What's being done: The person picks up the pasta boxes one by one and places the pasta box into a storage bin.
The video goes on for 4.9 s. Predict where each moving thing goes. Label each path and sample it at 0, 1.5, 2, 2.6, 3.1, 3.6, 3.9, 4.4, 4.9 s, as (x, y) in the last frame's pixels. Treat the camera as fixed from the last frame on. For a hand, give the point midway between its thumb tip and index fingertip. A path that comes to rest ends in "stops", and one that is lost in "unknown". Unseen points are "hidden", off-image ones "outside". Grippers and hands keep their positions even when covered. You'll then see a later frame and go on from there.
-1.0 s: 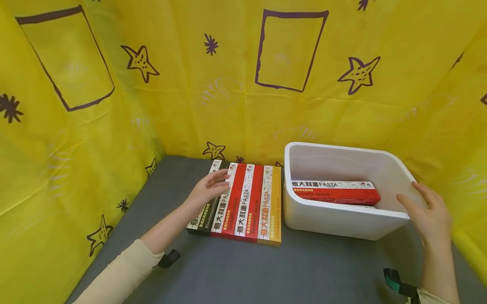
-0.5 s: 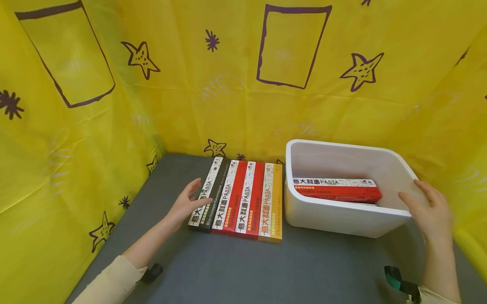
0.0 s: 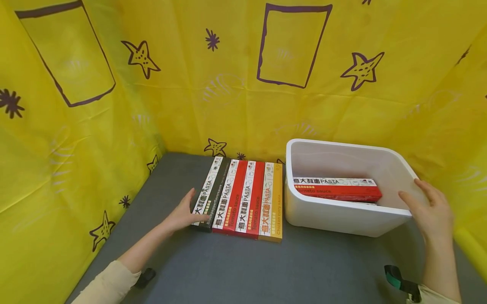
black and white pasta box: (211, 193) (210, 189) (208, 189) (207, 186) (205, 179) (209, 171) (217, 168) (227, 159) (239, 147)
left hand: (197, 203) (200, 211) (196, 209) (191, 203) (189, 198) (191, 192) (197, 190) (204, 182) (214, 171)

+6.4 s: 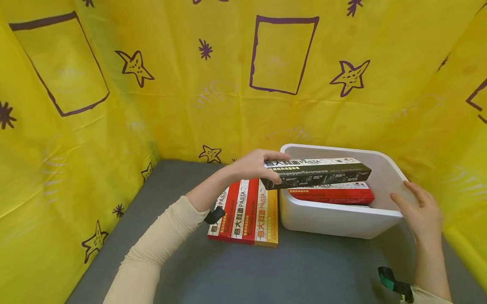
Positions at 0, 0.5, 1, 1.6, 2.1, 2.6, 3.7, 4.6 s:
black and white pasta box: (317, 171) (330, 186) (332, 192) (335, 203) stops
left hand: (285, 169) (309, 174) (327, 183) (315, 162) (282, 167) (256, 182) (216, 206) (218, 215)

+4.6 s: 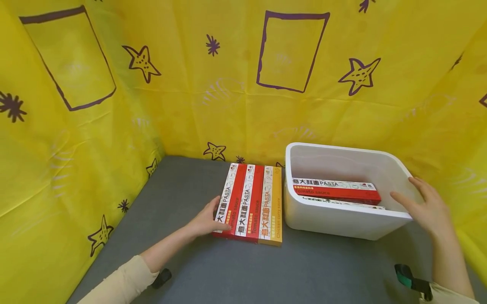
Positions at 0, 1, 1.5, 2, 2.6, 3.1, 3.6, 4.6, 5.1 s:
red and white pasta box: (231, 199) (232, 196) (231, 195) (232, 195) (229, 194) (227, 185) (226, 173) (263, 156) (295, 160)
left hand: (223, 212) (229, 218) (219, 216) (219, 217) (216, 211) (214, 200) (213, 191) (240, 179) (262, 174)

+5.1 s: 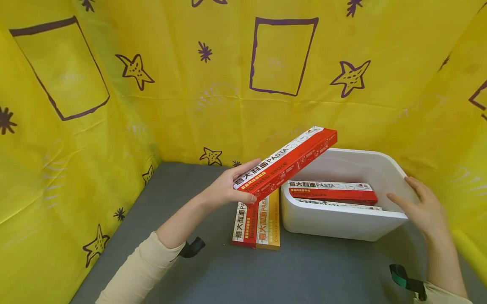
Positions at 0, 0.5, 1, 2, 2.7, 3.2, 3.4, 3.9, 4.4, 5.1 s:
red and white pasta box: (288, 163) (307, 174) (325, 186) (337, 199) stops
left hand: (257, 178) (276, 175) (296, 178) (337, 175) (305, 163) (273, 169) (264, 173) (247, 184) (241, 196) (237, 211)

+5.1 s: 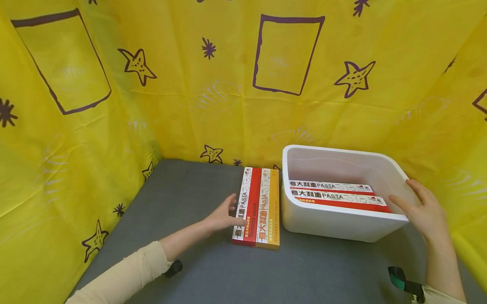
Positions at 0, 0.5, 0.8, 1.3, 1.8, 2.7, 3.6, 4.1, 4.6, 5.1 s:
red and white pasta box: (247, 205) (248, 205) (248, 205) (248, 205) (249, 205) (245, 201) (242, 197) (239, 194) (236, 187) (232, 169)
left hand: (238, 210) (240, 217) (246, 223) (246, 222) (244, 221) (234, 223) (232, 215) (228, 206) (222, 197) (215, 181)

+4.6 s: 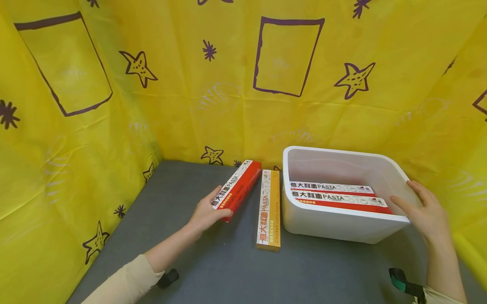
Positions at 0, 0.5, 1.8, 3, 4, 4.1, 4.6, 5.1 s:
red and white pasta box: (237, 188) (233, 170) (288, 153) (328, 174) (332, 182) stops
left hand: (223, 198) (215, 182) (258, 157) (316, 164) (316, 149) (310, 147) (276, 152) (263, 173)

